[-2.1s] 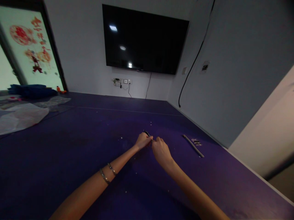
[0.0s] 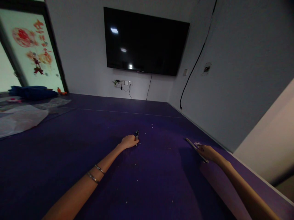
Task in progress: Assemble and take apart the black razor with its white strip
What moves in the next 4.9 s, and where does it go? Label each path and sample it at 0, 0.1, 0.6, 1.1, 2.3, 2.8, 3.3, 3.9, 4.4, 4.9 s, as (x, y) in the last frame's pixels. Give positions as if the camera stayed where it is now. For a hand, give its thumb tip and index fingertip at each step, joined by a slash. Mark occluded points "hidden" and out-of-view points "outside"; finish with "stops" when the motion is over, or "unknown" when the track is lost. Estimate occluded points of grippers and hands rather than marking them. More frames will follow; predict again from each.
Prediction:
long white strip: (197, 150) (196, 149) (172, 146) (148, 142) stops
bunch of razor blade cartridges: (198, 144) (198, 144) (198, 144) (198, 144) (198, 144) (200, 146) (201, 146) (174, 137) (154, 137) (155, 138)
left hand: (139, 140)/(135, 144) (139, 140)/(135, 144) (139, 141)/(135, 144) (135, 136)/(135, 140) stops
right hand: (197, 150)/(200, 154) (197, 151)/(200, 155) (171, 146)/(174, 151) (147, 142)/(149, 144) (196, 144)/(193, 141) (203, 150)/(196, 144) (204, 149)/(197, 146) (177, 141)/(172, 135) (157, 140)/(153, 135) (158, 141)/(154, 137)

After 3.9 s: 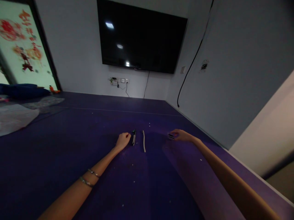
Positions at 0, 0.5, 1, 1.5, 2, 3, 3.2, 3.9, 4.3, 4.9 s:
bunch of razor blade cartridges: (171, 136) (152, 136) stops
left hand: (130, 134)/(130, 140) (130, 135)/(130, 140) (130, 135)/(130, 141) (130, 135)/(130, 141) (129, 133)/(128, 137) (117, 134)/(117, 131) (117, 134)/(116, 131) (118, 133)/(118, 130) (137, 135)/(133, 133) (137, 132)/(136, 136)
right hand: (174, 139)/(169, 133) (155, 139)/(150, 134) (156, 140)/(151, 136) (156, 139)/(151, 133) (162, 135)/(160, 132) (165, 140)/(163, 136) stops

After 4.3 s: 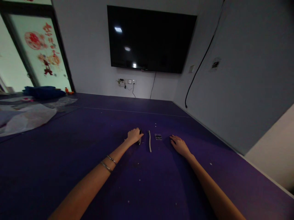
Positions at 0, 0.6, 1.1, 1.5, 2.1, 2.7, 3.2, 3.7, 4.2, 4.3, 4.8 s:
black and silver razor: (140, 138) (140, 136) (133, 134) (131, 138) (130, 139) (135, 131) (142, 129) (144, 130) stops
long white strip: (150, 141) (150, 141) (150, 141) (150, 141) (150, 141) (150, 141) (150, 141) (150, 141) (150, 141) (150, 141) (161, 124)
left hand: (143, 134)/(139, 133) (143, 132)/(142, 135) (135, 129)/(135, 132) (135, 134)/(134, 136) (133, 134)/(132, 137) (137, 126)/(140, 129) (145, 127)/(144, 126) (147, 128)/(145, 127) stops
right hand: (171, 141)/(169, 137) (172, 141)/(169, 137) (172, 141)/(170, 137) (172, 141)/(170, 137) (172, 141)/(170, 137) (172, 141)/(170, 137) (171, 141)/(169, 137) (175, 137)/(171, 134) (147, 141)/(151, 143) (148, 141)/(151, 143) (167, 128)/(165, 131)

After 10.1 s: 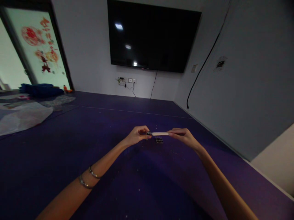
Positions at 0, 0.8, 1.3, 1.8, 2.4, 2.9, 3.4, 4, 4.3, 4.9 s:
black and silver razor: (148, 134) (148, 135) (149, 136) (150, 136) (141, 125) (143, 126) (146, 127) (149, 128) stops
long white strip: (162, 134) (158, 134) (159, 131) (160, 132) (163, 119) (154, 132) (156, 135) (161, 136) (159, 138) (158, 137)
left hand: (152, 138)/(150, 136) (151, 140)/(149, 137) (151, 140)/(149, 138) (152, 141)/(149, 138) (145, 127)/(141, 128) (143, 126)/(145, 129) (147, 129)/(148, 130) (150, 131)/(151, 132) stops
right hand: (170, 135)/(166, 134) (169, 135)/(165, 133) (169, 133)/(165, 132) (169, 133)/(165, 131) (168, 127)/(163, 119) (155, 140)/(154, 132) (158, 142)/(157, 134) (161, 143)/(159, 134) stops

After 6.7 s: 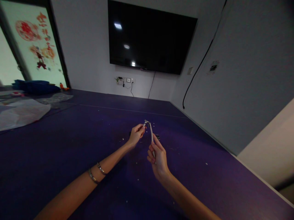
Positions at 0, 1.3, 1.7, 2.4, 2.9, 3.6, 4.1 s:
black and silver razor: (144, 125) (145, 125) (145, 125) (146, 124) (146, 127) (148, 128) (149, 129)
long white strip: (152, 136) (153, 133) (153, 133) (167, 115) (163, 122) (158, 129) (160, 127)
left hand: (146, 127)/(147, 129) (146, 127)/(147, 129) (146, 127)/(147, 129) (146, 126)/(149, 126) (148, 129)/(147, 135) (149, 130)/(146, 137) (149, 130)/(146, 138)
right hand: (153, 141)/(153, 133) (152, 140)/(153, 131) (153, 139)/(153, 131) (166, 119)/(164, 115) unknown

